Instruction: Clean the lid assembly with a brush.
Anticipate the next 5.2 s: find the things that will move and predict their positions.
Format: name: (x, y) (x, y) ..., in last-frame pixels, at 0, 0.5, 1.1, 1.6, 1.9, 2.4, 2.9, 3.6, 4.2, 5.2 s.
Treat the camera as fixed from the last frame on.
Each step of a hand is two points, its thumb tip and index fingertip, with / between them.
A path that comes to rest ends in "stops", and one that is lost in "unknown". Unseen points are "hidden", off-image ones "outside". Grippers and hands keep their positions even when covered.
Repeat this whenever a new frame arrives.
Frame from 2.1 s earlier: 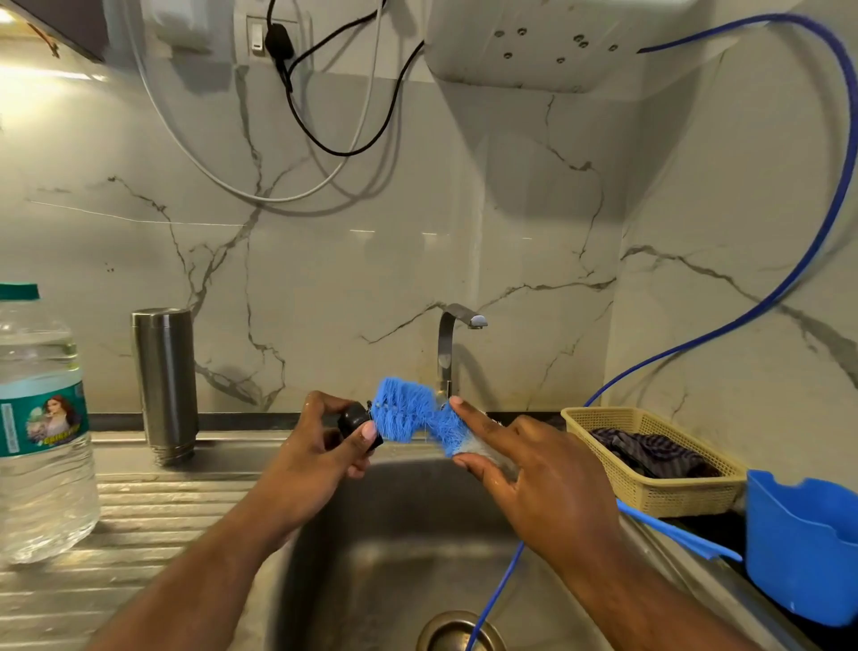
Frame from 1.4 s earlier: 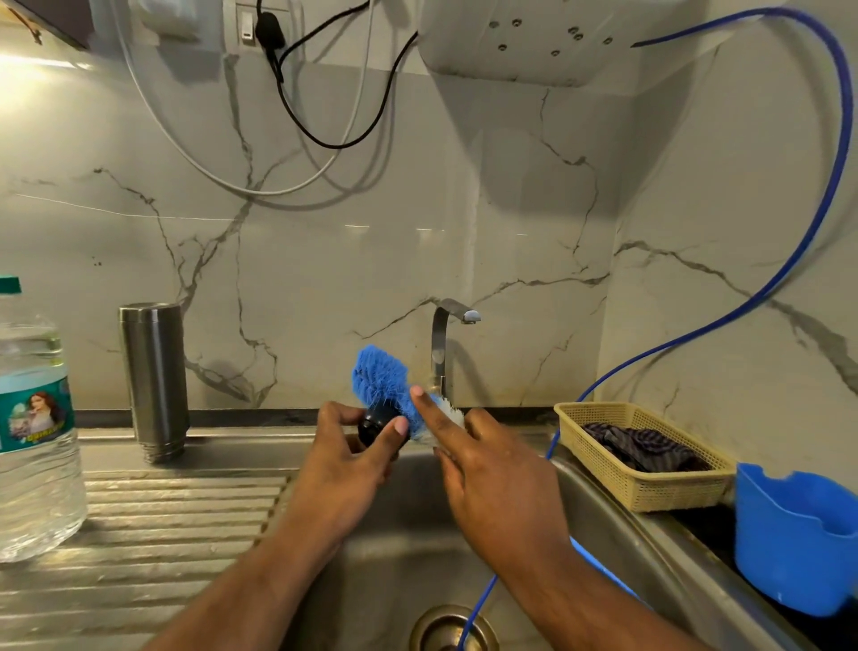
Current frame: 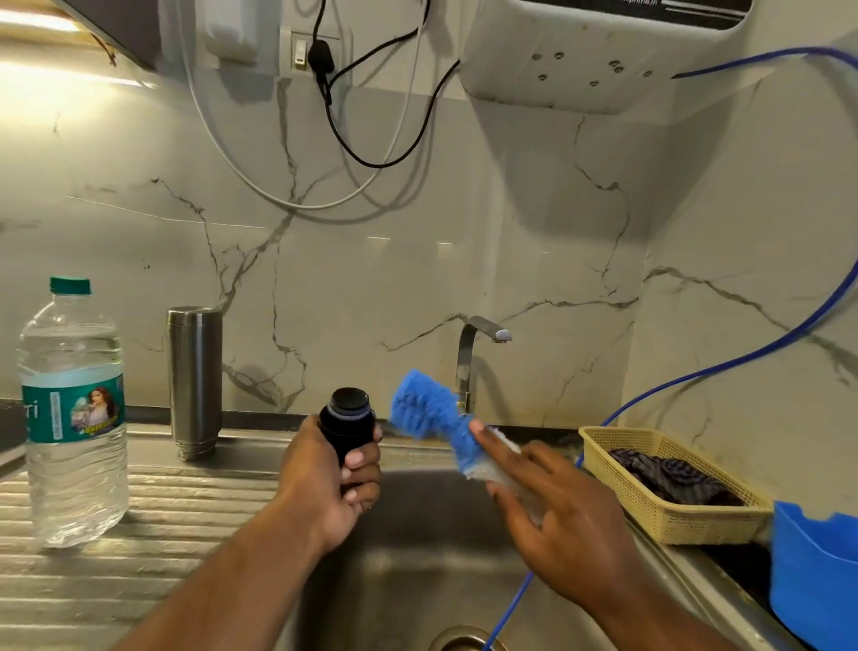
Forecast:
black bottle lid assembly: (347, 419) (362, 422) (369, 425) (378, 420) (397, 415) (388, 414) (392, 408) (384, 424) (396, 434) (405, 434)
blue and white bottle brush: (488, 459) (491, 480) (478, 474) (465, 474) (468, 473) (460, 486) (452, 484) (472, 476) stops
left hand: (344, 417)/(376, 434) (350, 404)/(389, 442) (358, 405)/(395, 450) (343, 391)/(399, 426) (367, 390)/(417, 404) (406, 429)/(367, 408) (413, 431)/(370, 400) (414, 439)/(381, 401) (423, 462)/(396, 409) (428, 443)/(395, 417)
right hand: (484, 495)/(481, 412) (484, 488)/(477, 421) (472, 490)/(468, 414) (458, 488)/(456, 414) (464, 481)/(461, 411) (454, 486)/(456, 420) (450, 486)/(458, 425) (467, 477)/(460, 404) (467, 485)/(464, 415) (464, 482)/(460, 411)

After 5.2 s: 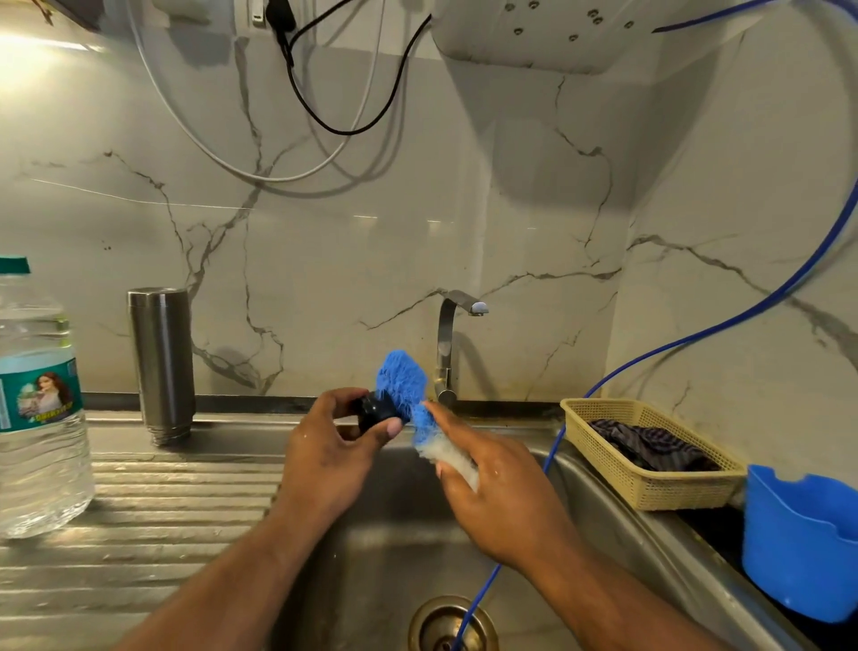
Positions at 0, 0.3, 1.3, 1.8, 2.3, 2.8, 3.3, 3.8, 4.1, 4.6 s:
black bottle lid assembly: (377, 411) (383, 424) (321, 417) (356, 436) (350, 436) (355, 434) (331, 429) (356, 443) (339, 463) (371, 442)
blue and white bottle brush: (444, 454) (436, 457) (434, 442) (453, 453) (442, 452) (442, 449) (432, 469) (430, 467) (433, 471) (438, 448)
left hand: (400, 419)/(367, 394) (378, 404)/(385, 412) (318, 402)/(355, 418) (335, 397)/(383, 410) (325, 398)/(369, 425) (325, 399)/(366, 428) (308, 396)/(347, 423) (328, 393)/(358, 418) (321, 396)/(350, 416) (339, 396)/(370, 432)
right hand: (436, 457)/(430, 386) (429, 453)/(416, 382) (432, 475)/(401, 401) (444, 469)/(430, 396) (431, 464)/(424, 389) (427, 462)/(420, 387) (425, 480)/(410, 405) (424, 481)/(407, 410) (419, 483)/(401, 412) (424, 463)/(417, 386)

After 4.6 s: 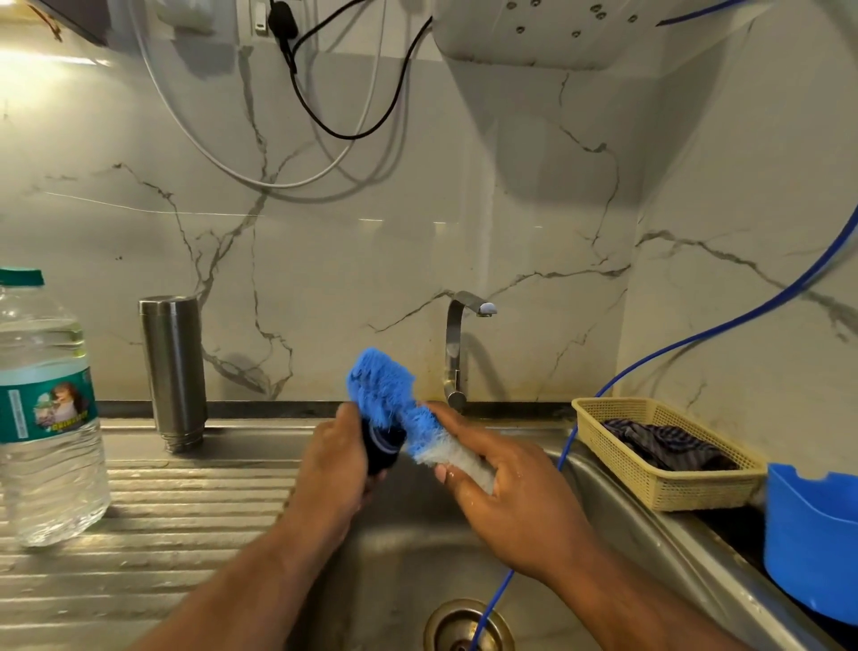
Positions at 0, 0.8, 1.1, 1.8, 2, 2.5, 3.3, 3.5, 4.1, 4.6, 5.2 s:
black bottle lid assembly: (382, 446) (327, 437) (335, 442) (366, 444) (367, 442) (370, 438) (345, 446) (341, 446) (364, 440) (354, 430) (358, 440)
blue and white bottle brush: (449, 451) (441, 479) (451, 474) (455, 470) (448, 480) (461, 457) (452, 480) (450, 483) (461, 464) (464, 467) (452, 474)
left hand: (349, 400)/(381, 435) (318, 400)/(349, 420) (320, 413)/(364, 424) (410, 459)/(395, 427) (403, 459)/(392, 427) (405, 459)/(392, 420) (400, 461)/(386, 430) (397, 461)/(385, 437) (346, 407)/(390, 419) (334, 395)/(379, 410) (337, 400)/(389, 417)
right hand: (435, 467)/(427, 389) (427, 488)/(410, 411) (440, 487)/(427, 411) (447, 477)/(431, 419) (443, 485)/(425, 430) (451, 472)/(436, 411) (442, 487)/(430, 421) (443, 492)/(431, 425) (451, 477)/(445, 412) (454, 480)/(446, 414) (442, 487)/(437, 415)

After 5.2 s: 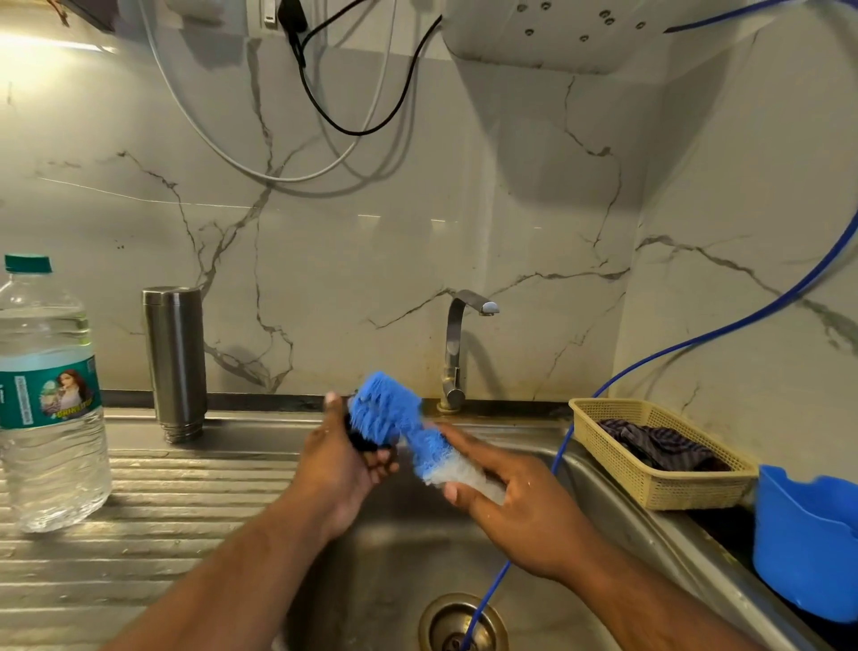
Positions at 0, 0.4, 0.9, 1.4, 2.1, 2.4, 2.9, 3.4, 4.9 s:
black bottle lid assembly: (361, 434) (352, 421) (375, 407) (372, 411) (376, 442) (394, 448) (441, 465) (531, 479) (490, 478)
blue and white bottle brush: (454, 468) (465, 457) (467, 447) (475, 456) (461, 465) (465, 464) (516, 413) (842, 324) (824, 502)
left hand: (341, 394)/(392, 412) (326, 392)/(379, 411) (349, 376)/(391, 404) (409, 424)/(394, 397) (410, 472)/(388, 422) (421, 473)/(392, 398) (475, 502)/(448, 445) (575, 517)/(541, 471) (525, 512)/(481, 443)
right hand: (444, 482)/(440, 411) (450, 469)/(449, 400) (455, 462)/(453, 393) (462, 467)/(461, 405) (453, 474)/(442, 407) (458, 471)/(447, 406) (507, 429)/(499, 381) outside/(800, 316) (595, 455)/(564, 374)

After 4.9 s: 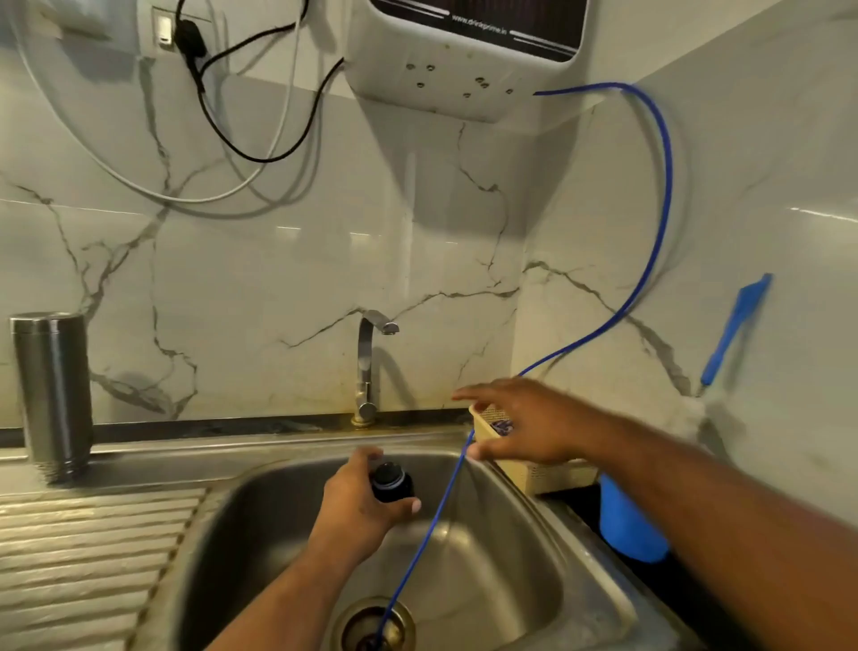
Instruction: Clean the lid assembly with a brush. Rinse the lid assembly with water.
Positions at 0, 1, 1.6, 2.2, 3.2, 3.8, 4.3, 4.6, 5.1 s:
black bottle lid assembly: (390, 482) (387, 454) (377, 453) (379, 453) (384, 452) (388, 461) (387, 461) (384, 463) (373, 459)
left hand: (419, 509)/(384, 451) (361, 409)/(380, 369) (347, 419)/(375, 373) (375, 428)/(377, 418) (367, 443)/(376, 472) (363, 452)/(385, 474) (372, 456)/(375, 452) (376, 448)/(373, 444) (364, 434)/(362, 433)
right hand: (468, 452)/(447, 385) (377, 438)/(384, 441) (377, 434)/(371, 442) (386, 438)/(376, 439) (378, 456)/(383, 436) (370, 461)/(392, 442) (377, 476)/(391, 442) (377, 469)/(384, 449) (364, 474)/(373, 450)

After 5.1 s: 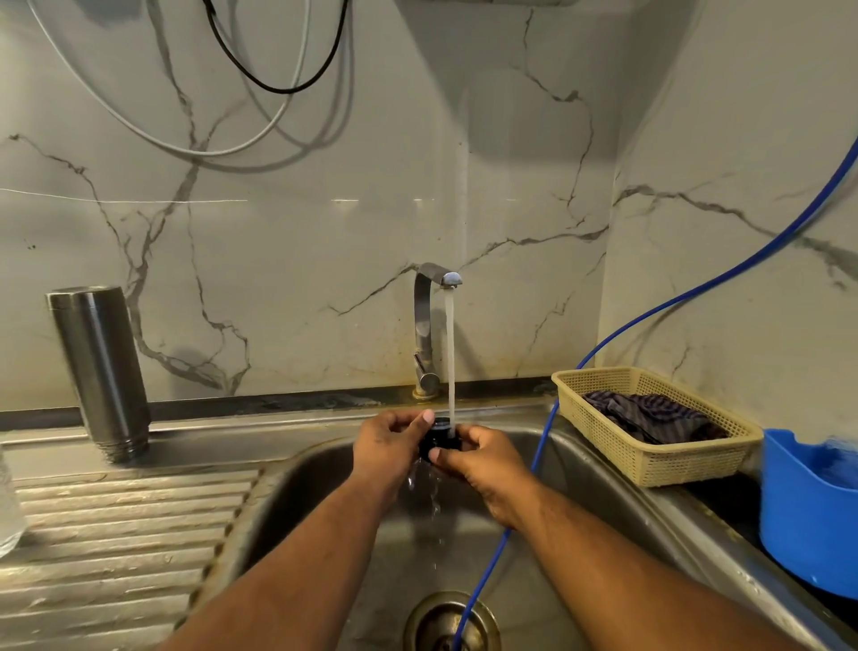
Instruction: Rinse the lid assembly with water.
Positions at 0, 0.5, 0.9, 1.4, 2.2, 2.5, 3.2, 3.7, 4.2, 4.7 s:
black bottle lid assembly: (440, 439) (456, 431) (456, 439) (443, 460) (409, 401) (420, 426) (424, 513) (440, 556) (222, 398) (172, 431)
left hand: (426, 410)/(424, 409) (419, 407)/(421, 404) (399, 415)/(406, 393) (415, 408)/(425, 350) (330, 505)/(340, 463) (332, 496)/(339, 453) (294, 508)/(310, 466) (195, 518)/(230, 462) (162, 510)/(182, 470) (149, 506)/(165, 475)
right hand: (430, 457)/(439, 429) (430, 440)/(449, 415) (435, 456)/(451, 421) (430, 478)/(441, 443) (382, 416)/(412, 383) (393, 443)/(413, 403) (406, 534)/(423, 515) (419, 580)/(437, 567) (201, 413)/(234, 374) (155, 451)/(183, 403)

